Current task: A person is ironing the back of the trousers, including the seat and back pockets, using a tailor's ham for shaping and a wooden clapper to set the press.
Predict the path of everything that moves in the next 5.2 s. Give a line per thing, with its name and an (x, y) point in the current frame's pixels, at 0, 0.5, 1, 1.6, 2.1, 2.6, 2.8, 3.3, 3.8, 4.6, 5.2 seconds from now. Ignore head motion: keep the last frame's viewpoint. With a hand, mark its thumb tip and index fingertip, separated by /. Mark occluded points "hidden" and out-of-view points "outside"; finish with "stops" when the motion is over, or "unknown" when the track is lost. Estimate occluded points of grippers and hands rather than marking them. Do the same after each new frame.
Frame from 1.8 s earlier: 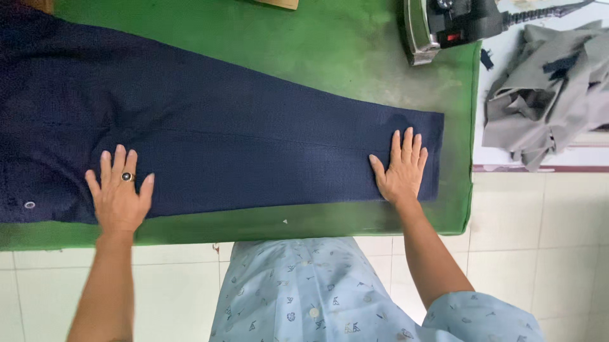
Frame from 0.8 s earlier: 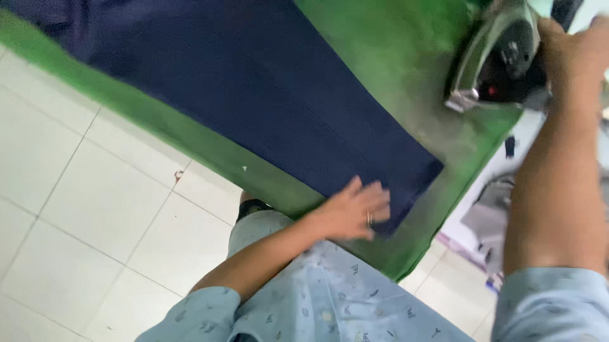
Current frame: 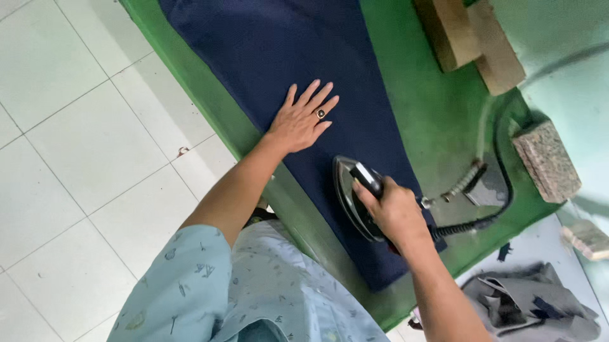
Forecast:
steam iron with black handle: (371, 201) (312, 66) (235, 47) (325, 192) (370, 257) (344, 204) (313, 144) (243, 61) (204, 22) (276, 113) (305, 142)
left hand: (330, 128)/(338, 100) (263, 34)/(270, 8) (323, 219)/(331, 196) (406, 304)/(416, 260) (380, 341)/(367, 325) (280, 112)/(284, 81) (279, 91)/(290, 62) (171, 22)/(166, 11) (162, 2)/(155, 11) (224, 34)/outside (241, 64)/(258, 27)
right hand: (356, 191)/(380, 202) (288, 28)/(319, 50) (188, 22)/(234, 40) (297, 190)/(323, 184) (348, 264)/(371, 261) (332, 191)/(356, 213) (303, 121)/(324, 147) (216, 37)/(244, 60) outside/(196, 17) (241, 98)/(268, 120) (269, 127)/(300, 145)

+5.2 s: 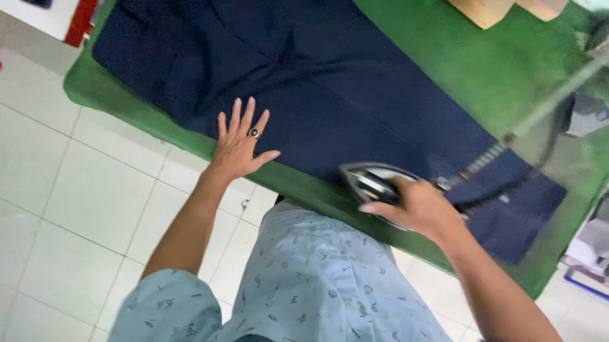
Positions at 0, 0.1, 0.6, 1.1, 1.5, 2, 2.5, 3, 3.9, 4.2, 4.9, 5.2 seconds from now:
steam iron with black handle: (392, 195) (369, 179) (307, 159) (261, 159) (379, 183) (404, 196) (415, 191) (397, 185) (424, 197) (494, 225) (571, 235) (520, 190)
light wooden clapper block: (481, 10) (481, 10) (481, 10) (481, 10) (481, 10) outside (343, 141) (269, 143) (301, 173) (392, 195) (478, 220) (393, 190)
left hand: (275, 157)/(266, 116) (267, 153)/(264, 125) (248, 166)/(253, 151) (192, 153)/(190, 134) (320, 92)/(321, 73) (403, 7)/outside (289, 170)/(309, 136) (264, 171)/(271, 142) (294, 195)/(307, 162) (381, 218)/(398, 192) (462, 240)/(492, 222) (389, 213)/(411, 191)
right hand: (364, 212)/(388, 199) (333, 201)/(362, 187) (268, 170)/(294, 162) (237, 172)/(248, 166) (357, 203)/(361, 188) (378, 210)/(387, 200) (386, 208)/(392, 194) (361, 201)/(384, 194) (411, 218)/(410, 205) (482, 241)/(480, 226) (561, 225)/(571, 239) (492, 189)/(504, 192)

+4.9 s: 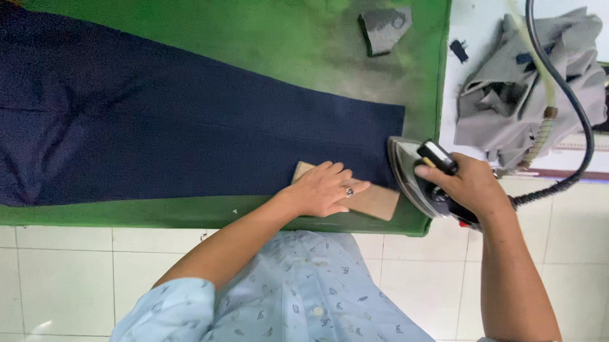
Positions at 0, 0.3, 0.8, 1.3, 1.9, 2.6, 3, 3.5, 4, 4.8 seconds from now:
steam iron with black handle: (433, 181) (356, 150) (327, 92) (328, 85) (280, 139) (254, 95) (343, 103) (349, 99) (359, 98) (439, 147)
light wooden clapper block: (345, 191) (246, 186) (231, 185) (231, 185) (231, 185) (231, 185) (232, 185) (217, 76) (239, 79) (357, 97)
left hand: (344, 216)/(365, 188) (255, 210)/(268, 181) (238, 104)/(224, 73) (217, 87)/(198, 58) (210, 79)/(200, 57) (184, 69)/(171, 50) (247, 207)/(261, 162) (232, 105)/(242, 76) (254, 106)/(265, 83) (365, 124)/(383, 103)
right hand: (416, 173)/(438, 185) (317, 158)/(348, 155) (301, 99)/(318, 90) (301, 81)/(314, 75) (227, 144)/(266, 140) (218, 81)/(243, 79) (319, 105)/(336, 97) (322, 99)/(340, 95) (321, 83)/(352, 96) (431, 123)/(449, 129)

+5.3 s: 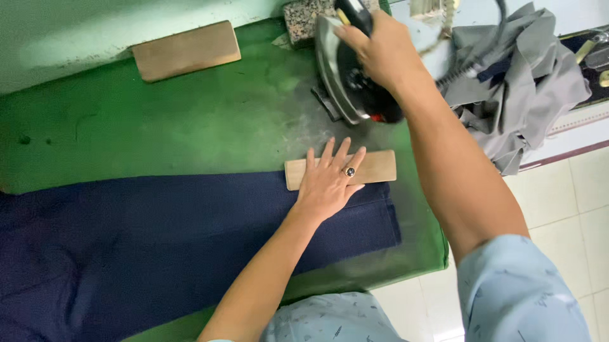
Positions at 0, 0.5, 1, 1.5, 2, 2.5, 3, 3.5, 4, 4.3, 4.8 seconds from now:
navy blue trousers: (133, 252) (133, 252) (133, 252) (145, 257) (260, 210) (242, 241) (222, 253) (216, 264) (227, 256) (240, 239) (241, 239)
steam iron with black handle: (357, 68) (331, 53) stops
light wooden clapper block: (341, 170) (340, 168) (182, 109) stops
left hand: (363, 188)/(364, 152) (355, 190)/(361, 151) (199, 180)/(199, 140) (142, 287)/(117, 274) (266, 273)/(236, 247) (77, 267)/(27, 279) (26, 257)/(29, 268) (48, 272)/(54, 278) (9, 271)/outside (160, 176)/(136, 169) (208, 179)/(201, 175)
right hand: (342, 33)/(366, 28) outside (389, 175)/(398, 176) (397, 179)/(406, 184) (496, 175)/(506, 181) (254, 269)/(247, 246) (222, 250)/(229, 208) (223, 252)/(222, 220) (222, 256)/(219, 232) (221, 252)/(219, 232) (227, 235)/(216, 215)

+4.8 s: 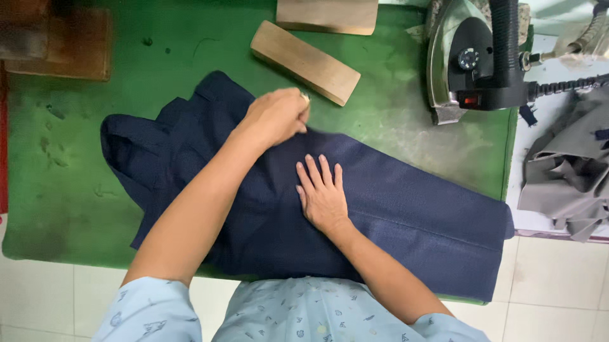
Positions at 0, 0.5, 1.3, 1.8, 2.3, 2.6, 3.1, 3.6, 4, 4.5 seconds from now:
left hand: (305, 133)/(301, 127) (228, 90)/(196, 84) (163, 120)/(153, 103) (194, 213)/(160, 205) (221, 224)/(202, 209) (310, 181)/(317, 167) (203, 104)/(166, 100) (237, 102)/(216, 83) (342, 157)/(328, 127) (345, 159)/(327, 125)
right hand: (299, 191)/(298, 169) (293, 167)/(294, 147) (281, 159)/(286, 127) (278, 224)/(278, 200) (274, 229)/(278, 198) (323, 204)/(348, 176) (279, 156)/(284, 131) (272, 156)/(280, 126) (418, 200)/(446, 182) (432, 212)/(463, 194)

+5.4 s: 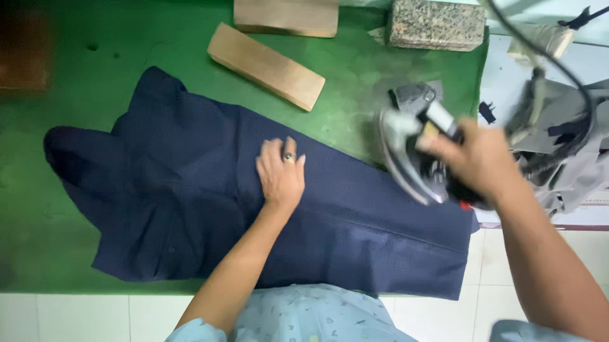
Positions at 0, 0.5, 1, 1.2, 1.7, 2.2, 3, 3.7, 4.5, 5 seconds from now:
steam iron with black handle: (433, 157) (344, 165) (281, 126) (313, 149) (430, 203) (361, 164) (355, 228) (280, 159) (388, 186) (399, 185)
light wooden clapper block: (266, 66) (266, 66) (266, 66) (266, 66) (266, 66) (266, 66) (266, 66) (266, 66) (266, 66) (293, 125)
left hand: (307, 161)/(292, 148) (273, 136)/(255, 118) (292, 206)/(295, 193) (277, 178)/(271, 160) (302, 151)/(282, 126) (298, 155)/(280, 128) (290, 271)/(291, 258) (218, 159)/(220, 154) (285, 103)/(293, 56) (303, 155)/(318, 122)
right hand: (421, 144)/(444, 149) (309, 167)/(343, 162) (233, 118)/(265, 111) (270, 153)/(302, 142) (418, 216)/(441, 208) (333, 172)/(362, 162) (323, 251)/(350, 238) (236, 133)/(272, 144) (367, 182)/(395, 184) (381, 179)/(410, 181)

